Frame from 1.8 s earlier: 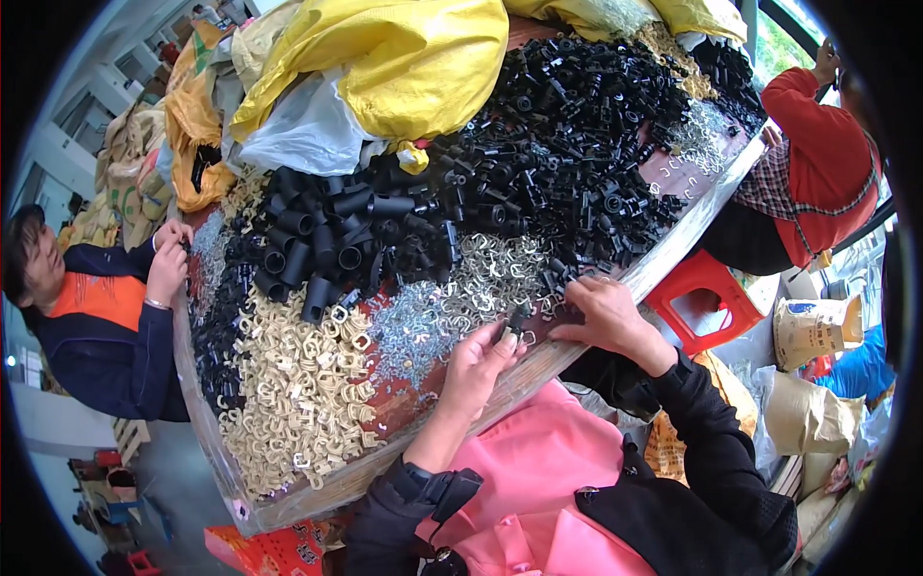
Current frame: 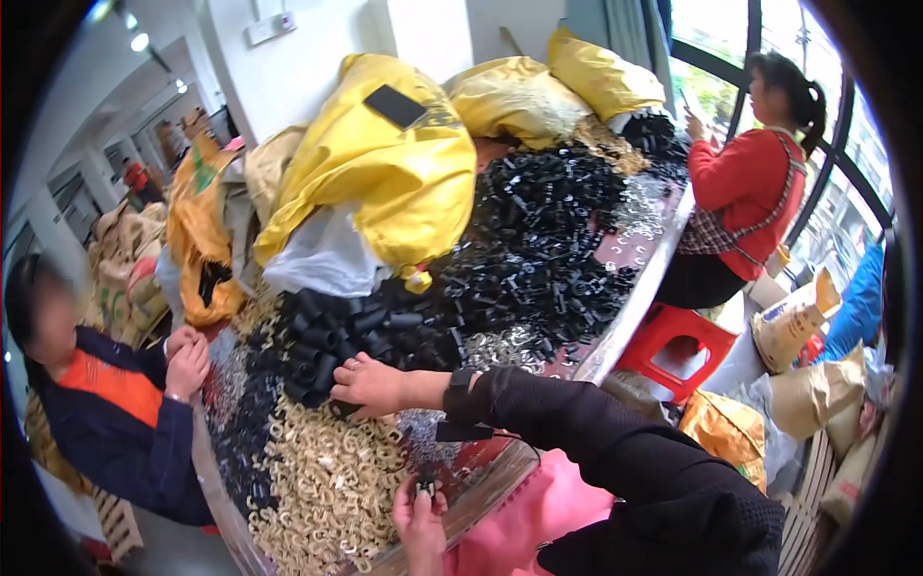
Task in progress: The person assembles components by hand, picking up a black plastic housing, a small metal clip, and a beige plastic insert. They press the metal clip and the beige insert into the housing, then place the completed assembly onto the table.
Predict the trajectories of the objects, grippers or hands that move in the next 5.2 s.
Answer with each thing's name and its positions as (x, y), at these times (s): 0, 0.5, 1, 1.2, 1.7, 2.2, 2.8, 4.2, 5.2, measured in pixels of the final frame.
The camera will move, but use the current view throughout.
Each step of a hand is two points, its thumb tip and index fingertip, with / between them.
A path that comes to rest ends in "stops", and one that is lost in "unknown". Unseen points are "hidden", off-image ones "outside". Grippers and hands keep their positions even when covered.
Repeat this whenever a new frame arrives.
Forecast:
black plastic housing: (425, 480) hidden hidden hidden (475, 489) (481, 496) (483, 497) hidden hidden
black plastic tube: (345, 406) (483, 468) (495, 475) (490, 486) (491, 471) (491, 485) (496, 486) (476, 503) (513, 453)
left hand: (420, 493)/(417, 478) (446, 498)/(449, 482) (457, 500)/(460, 483) (456, 502)/(458, 484) (469, 487)/(475, 475) (475, 494)/(481, 480) (481, 493)/(487, 483) (443, 468)/(478, 455) (515, 470)/(521, 458)
right hand: (362, 412)/(341, 395) (485, 490)/(461, 470) (493, 495)/(465, 471) (495, 503)/(466, 479) (505, 487)/(476, 467) (514, 491)/(482, 476) (510, 500)/(481, 478) (493, 520)/(470, 493) (512, 476)/(491, 439)

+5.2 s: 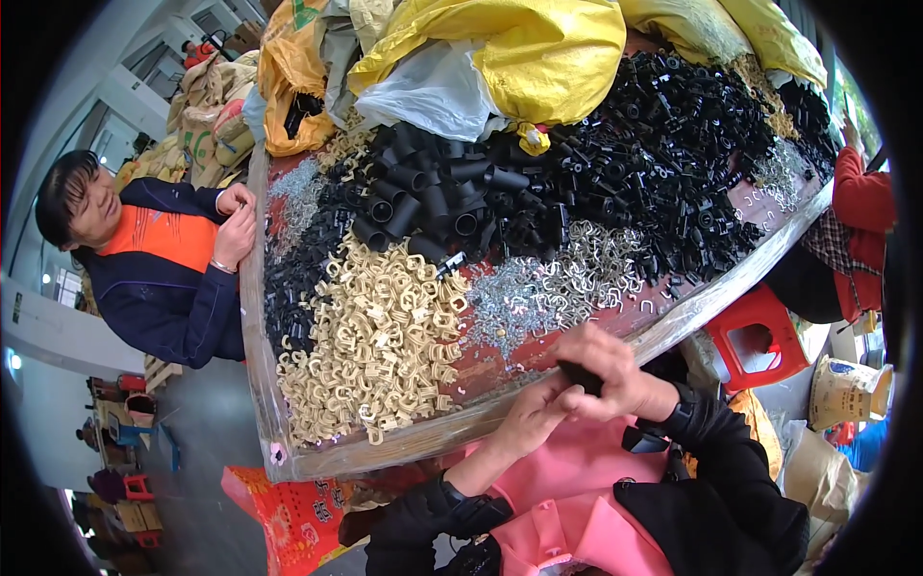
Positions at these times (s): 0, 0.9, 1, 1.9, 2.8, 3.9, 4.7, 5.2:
black plastic tube: (580, 376) (584, 426) (583, 427) (548, 399) (550, 449) (557, 396) (565, 424) (674, 400)
left hand: (571, 391)/(580, 378) (564, 406)/(598, 342) (563, 405)/(595, 342) (525, 342)/(568, 350) (564, 394)/(582, 386) (564, 420)/(551, 350) (558, 442)/(547, 369) (483, 342)/(474, 312)
right hand: (566, 399)/(561, 347) (575, 464)/(553, 426) (573, 464)/(551, 426) (555, 422)/(533, 382) (553, 453)/(550, 430) (569, 416)/(547, 381) (574, 446)/(561, 419) (669, 419)/(661, 387)

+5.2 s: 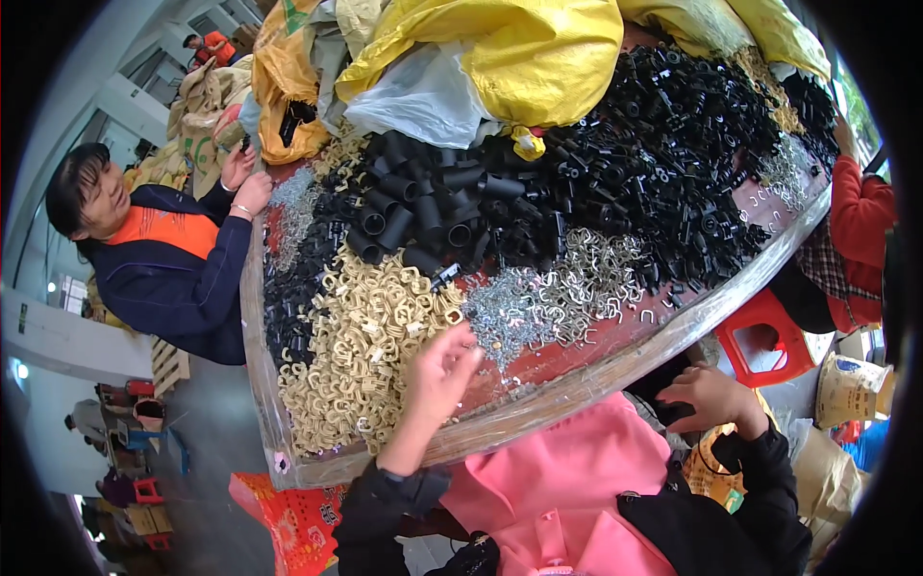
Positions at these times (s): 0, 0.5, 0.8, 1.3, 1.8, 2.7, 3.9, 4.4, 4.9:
black plastic housing: (444, 275) (443, 270) (403, 319) (396, 354) (446, 389) (462, 399) (508, 410) (513, 399) (515, 398)
left hand: (477, 355)/(468, 325) (444, 279)/(431, 271) (402, 316)/(395, 312) (394, 350)/(384, 343) (430, 387)/(432, 382) (483, 394)/(477, 388) (498, 406)/(516, 386) stops
right hand: (668, 430)/(661, 398) (590, 387)/(579, 365) (543, 388)/(534, 377) (504, 388)/(507, 382) (505, 388)/(504, 379) (494, 400)/(496, 400) (527, 418)/(522, 408) (529, 413)/(528, 400) (603, 289)/(606, 285)

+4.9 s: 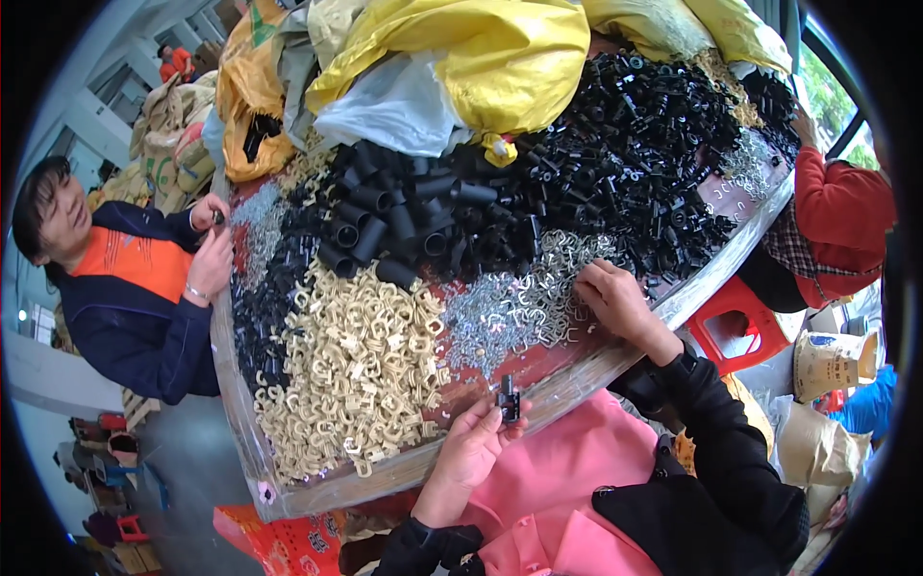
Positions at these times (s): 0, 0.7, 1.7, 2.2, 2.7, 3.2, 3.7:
black plastic housing: (508, 402) (509, 389) (503, 382) (515, 383) (515, 386) (453, 403) (452, 403)
left hand: (497, 411)/(513, 390) (494, 398)/(509, 377) (492, 399)/(504, 368) (501, 397)/(509, 370) (506, 399)/(514, 379) (446, 418)/(450, 400) (442, 418)/(447, 399)
right hand: (583, 288)/(586, 283) (574, 289)/(576, 291) (532, 367)/(532, 369) (531, 386)/(535, 378) (533, 401)/(529, 390) (569, 331)/(569, 316) (601, 295)/(604, 286)

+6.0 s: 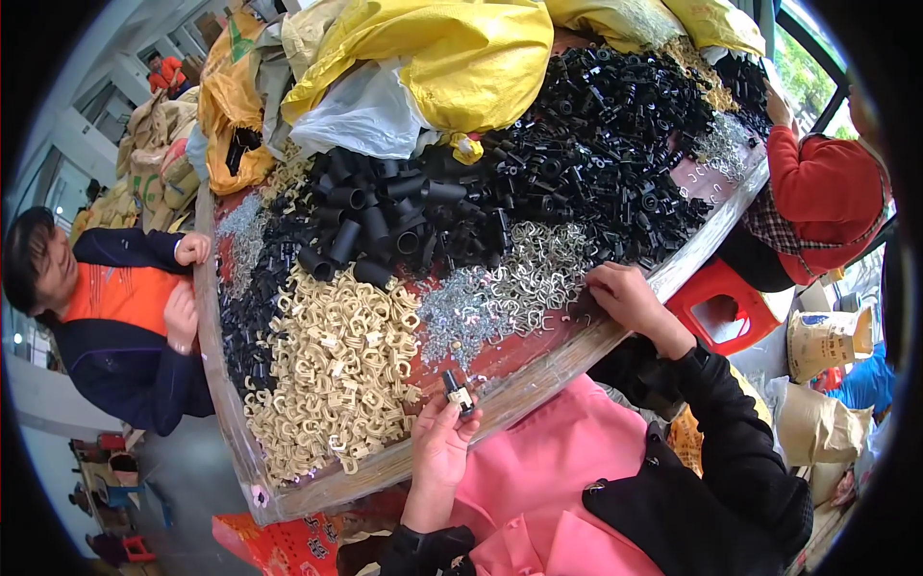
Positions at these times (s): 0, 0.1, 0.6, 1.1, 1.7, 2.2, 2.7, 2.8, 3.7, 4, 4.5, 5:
black plastic housing: (457, 395) (460, 395) (468, 387) (471, 386) (479, 382) (457, 388) (434, 388) (433, 387) (467, 413) hidden hidden hidden
black plastic tube: (446, 192) (446, 192) (446, 192) (446, 192) (446, 192) (436, 194) (461, 227) (463, 253) (495, 404) (485, 409) (492, 422) (503, 422)
beige plastic insert: (461, 399) (464, 399) (473, 393) (473, 392) (483, 391) (456, 398) (435, 397) (434, 397) hidden hidden hidden hidden
small black plastic piece: hidden (572, 305) (494, 361) (480, 391) hidden hidden hidden hidden hidden hidden hidden hidden
left hand: (451, 405)/(458, 389) (454, 406)/(459, 390) (463, 400)/(467, 387) (470, 398)/(473, 384) (473, 395)/(486, 379) (443, 397)/(458, 380) (420, 398)/(427, 378) (417, 396)/(425, 375) (468, 412)/(474, 394) (456, 406)/(453, 382) (480, 426)/(462, 381) (486, 431)/(464, 380)
right hand: (592, 293)/(593, 282) (580, 305)/(576, 295) (500, 365)/(495, 361) (490, 398)/(487, 388) (491, 403)/(482, 380) (459, 210)/(456, 192) (459, 251)/(450, 217) (464, 276)/(450, 241) (498, 426)/(480, 394) (499, 436)/(460, 386) (512, 459)/(445, 421) (505, 446)/(468, 419)

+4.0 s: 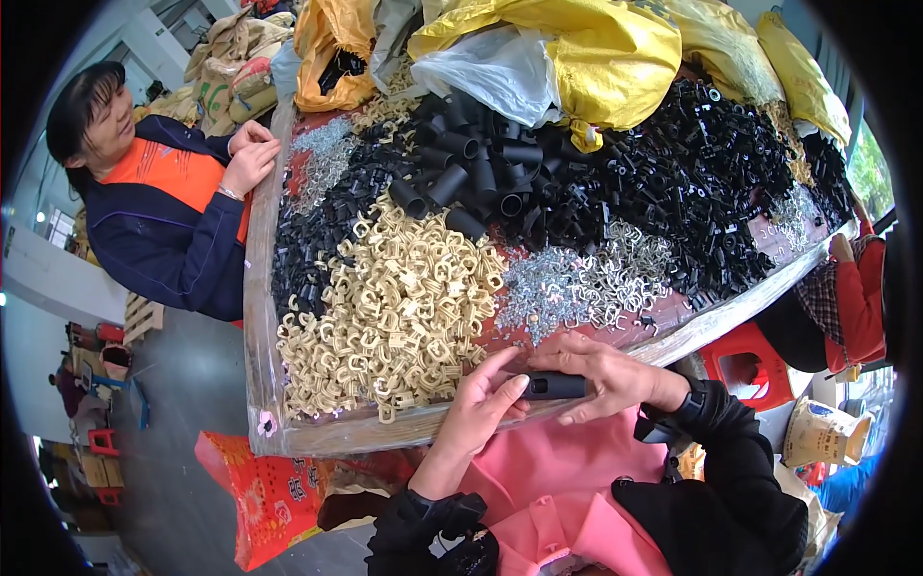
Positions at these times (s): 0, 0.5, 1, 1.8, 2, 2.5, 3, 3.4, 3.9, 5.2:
black plastic tube: (554, 386) (560, 399) (572, 402) hidden hidden hidden hidden hidden hidden hidden
black plastic housing: hidden hidden hidden hidden hidden hidden (525, 285) (482, 341) (484, 345) (538, 358)
left hand: (524, 376)/(521, 353) (544, 401)/(531, 354) (547, 408)/(533, 354) (548, 334)/(536, 301) (554, 289)/(548, 253) (570, 287)/(566, 247) (538, 290)/(532, 264) (474, 338)/(488, 322) (479, 346)/(490, 323) (523, 350)/(544, 337)
right hand: (561, 415)/(538, 356) (570, 441)/(518, 388) (570, 426)/(542, 391) (647, 320)/(645, 287) (597, 232)/(598, 201) (590, 235)/(586, 210) (567, 301)/(561, 285) (554, 340)/(561, 334) (553, 334)/(555, 326) (559, 372)/(556, 355)

